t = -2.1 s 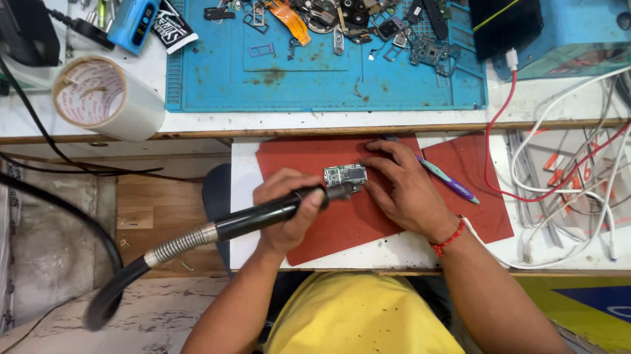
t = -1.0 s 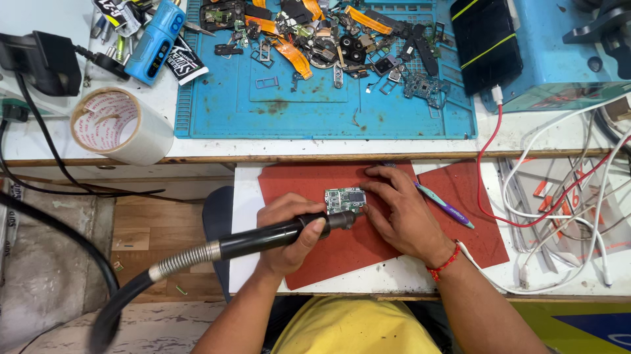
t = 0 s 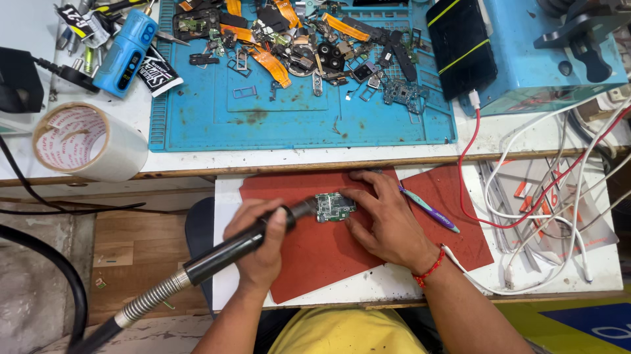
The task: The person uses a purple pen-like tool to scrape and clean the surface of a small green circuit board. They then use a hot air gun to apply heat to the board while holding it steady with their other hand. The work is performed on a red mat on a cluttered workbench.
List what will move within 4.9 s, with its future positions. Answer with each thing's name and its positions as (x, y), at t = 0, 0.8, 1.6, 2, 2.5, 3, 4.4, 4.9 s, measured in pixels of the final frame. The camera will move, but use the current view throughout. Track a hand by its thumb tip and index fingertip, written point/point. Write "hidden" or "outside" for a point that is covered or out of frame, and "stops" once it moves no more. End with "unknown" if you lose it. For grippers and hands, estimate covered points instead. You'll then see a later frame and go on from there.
black hot air gun with hose: (227, 252) (242, 252) (242, 250) (250, 250) (248, 253) (251, 255) (243, 253) (228, 257)
left hand: (287, 218)/(287, 206) (300, 226)/(298, 212) (298, 215)/(294, 202) (308, 224)/(304, 208) (306, 223)/(301, 207) (309, 227)/(302, 210) (296, 218)/(292, 205) (289, 229)/(287, 215)
right hand: (351, 222)/(343, 190) (353, 225)/(343, 194) (351, 222)/(345, 188) (353, 214)/(346, 188) (352, 212)/(345, 189) (350, 213)/(342, 190) (356, 207)/(348, 185) (350, 227)/(336, 196)

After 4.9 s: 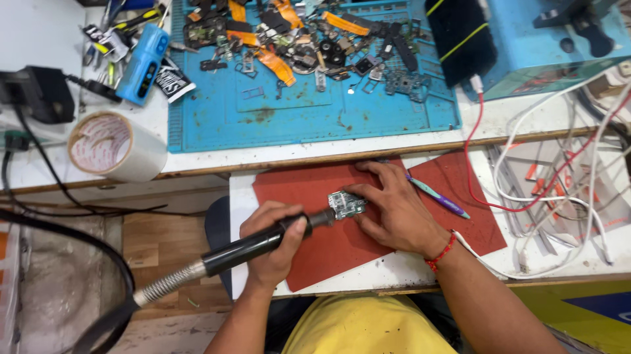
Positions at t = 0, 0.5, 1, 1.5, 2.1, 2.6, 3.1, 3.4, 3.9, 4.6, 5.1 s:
black hot air gun with hose: (246, 248) (246, 251) (243, 250) (250, 254) (245, 249) (250, 250) (259, 253) (253, 253) (246, 247) (251, 245) (251, 247)
left hand: (304, 221)/(301, 208) (303, 220)/(299, 207) (301, 223)/(296, 207) (309, 227)/(305, 211) (299, 216)/(294, 203) (307, 224)/(300, 206) (316, 228)/(310, 209) (308, 219)/(300, 202) (300, 221)/(296, 206) (302, 216)/(297, 203) (307, 222)/(304, 210)
right hand: (363, 218)/(348, 188) (362, 219)/(349, 188) (362, 219)/(348, 188) (360, 215)/(354, 181) (361, 214)/(353, 181) (361, 202)/(357, 178) (359, 208)/(354, 184) (358, 209)/(354, 185) (359, 208)/(353, 174) (360, 215)/(350, 184) (358, 216)/(349, 187)

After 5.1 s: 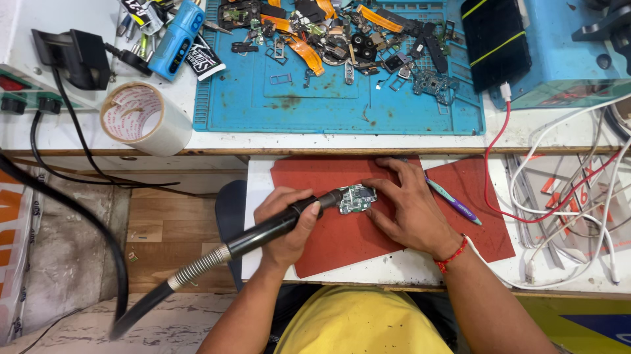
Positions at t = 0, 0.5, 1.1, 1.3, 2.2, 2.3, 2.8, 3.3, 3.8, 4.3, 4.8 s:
black hot air gun with hose: (264, 231) (259, 233) (256, 234) (261, 237) (256, 283) (265, 277) (279, 262) (250, 270) (245, 269) (243, 266) (249, 264)
small green circuit board: (356, 198) (353, 200) (355, 199) (361, 202) (362, 229) (360, 220) (354, 218) (337, 209) stops
left hand: (322, 212)/(319, 200) (319, 211)/(313, 194) (314, 210)/(310, 199) (317, 208)/(313, 196) (319, 258)/(312, 239) (323, 253)/(316, 234) (331, 245)/(321, 229) (304, 233)/(293, 219) (300, 227)/(288, 213) (304, 230)/(291, 216) (314, 232)/(294, 213)
right hand: (370, 212)/(364, 181) (371, 214)/(363, 183) (372, 212)/(357, 182) (376, 216)/(362, 184) (383, 242)/(365, 210) (380, 233)/(364, 202) (369, 232)/(357, 204) (357, 219)/(342, 191) (354, 216)/(346, 185) (357, 210)/(348, 188) (355, 209)/(346, 188)

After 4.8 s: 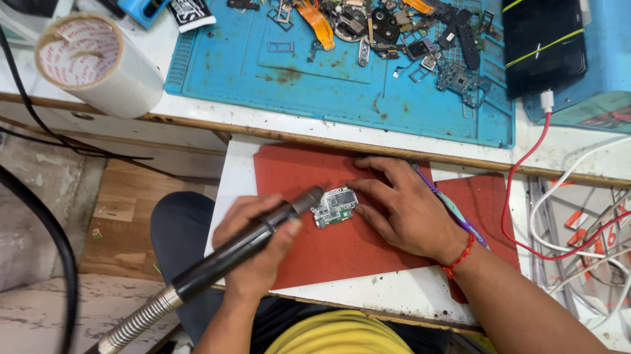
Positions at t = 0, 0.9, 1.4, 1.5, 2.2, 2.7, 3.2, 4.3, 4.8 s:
black hot air gun with hose: (223, 260) (217, 270) (222, 272) (218, 280) (221, 281) (222, 288) (214, 287) (217, 287) (218, 281)
left hand: (307, 232)/(287, 205) (292, 226)/(273, 207) (299, 246)/(286, 223) (293, 245)/(281, 223) (298, 255)/(280, 226) (295, 256)/(278, 227) (290, 246)/(273, 225) (294, 254)/(277, 227) (294, 250)/(277, 223)
right hand: (359, 211)/(352, 185) (359, 211)/(355, 182) (356, 228)/(343, 191) (356, 226)/(344, 191) (359, 223)/(346, 188) (358, 213)/(349, 187) stops

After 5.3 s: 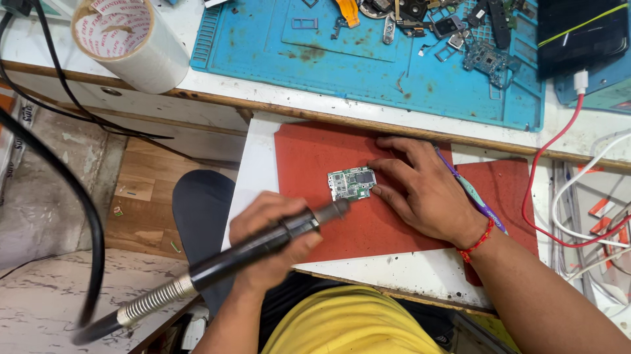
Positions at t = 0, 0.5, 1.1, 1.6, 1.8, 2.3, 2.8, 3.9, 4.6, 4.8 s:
black hot air gun with hose: (241, 254) (240, 252) (236, 248) (240, 249) (253, 251) (238, 246) (247, 245) (246, 234) (239, 233) (240, 233)
left hand: (312, 226)/(296, 203) (309, 220)/(292, 198) (306, 210)/(290, 192) (312, 220)/(295, 197) (329, 233)/(311, 202) (315, 219)/(300, 193) (319, 213)/(301, 188) (324, 214)/(307, 187) (318, 211)/(298, 184) (315, 205)/(297, 182)

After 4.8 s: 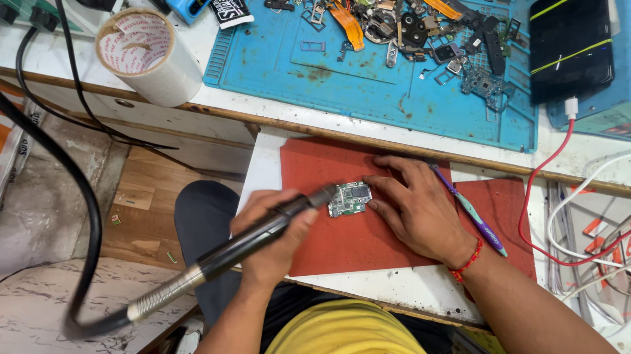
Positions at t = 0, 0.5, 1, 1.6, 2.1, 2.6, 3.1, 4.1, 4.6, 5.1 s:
black hot air gun with hose: (244, 245) (241, 247) (241, 246) (259, 253) (254, 252) (243, 249) (244, 247) (241, 244) (253, 244) (263, 249)
left hand: (316, 218)/(299, 196) (317, 224)/(301, 200) (318, 228)/(301, 202) (331, 232)/(311, 204) (327, 226)/(308, 199) (316, 215)/(297, 194) (316, 216)/(297, 196) (322, 223)/(305, 197) (329, 225)/(312, 198) (334, 232)/(315, 202)

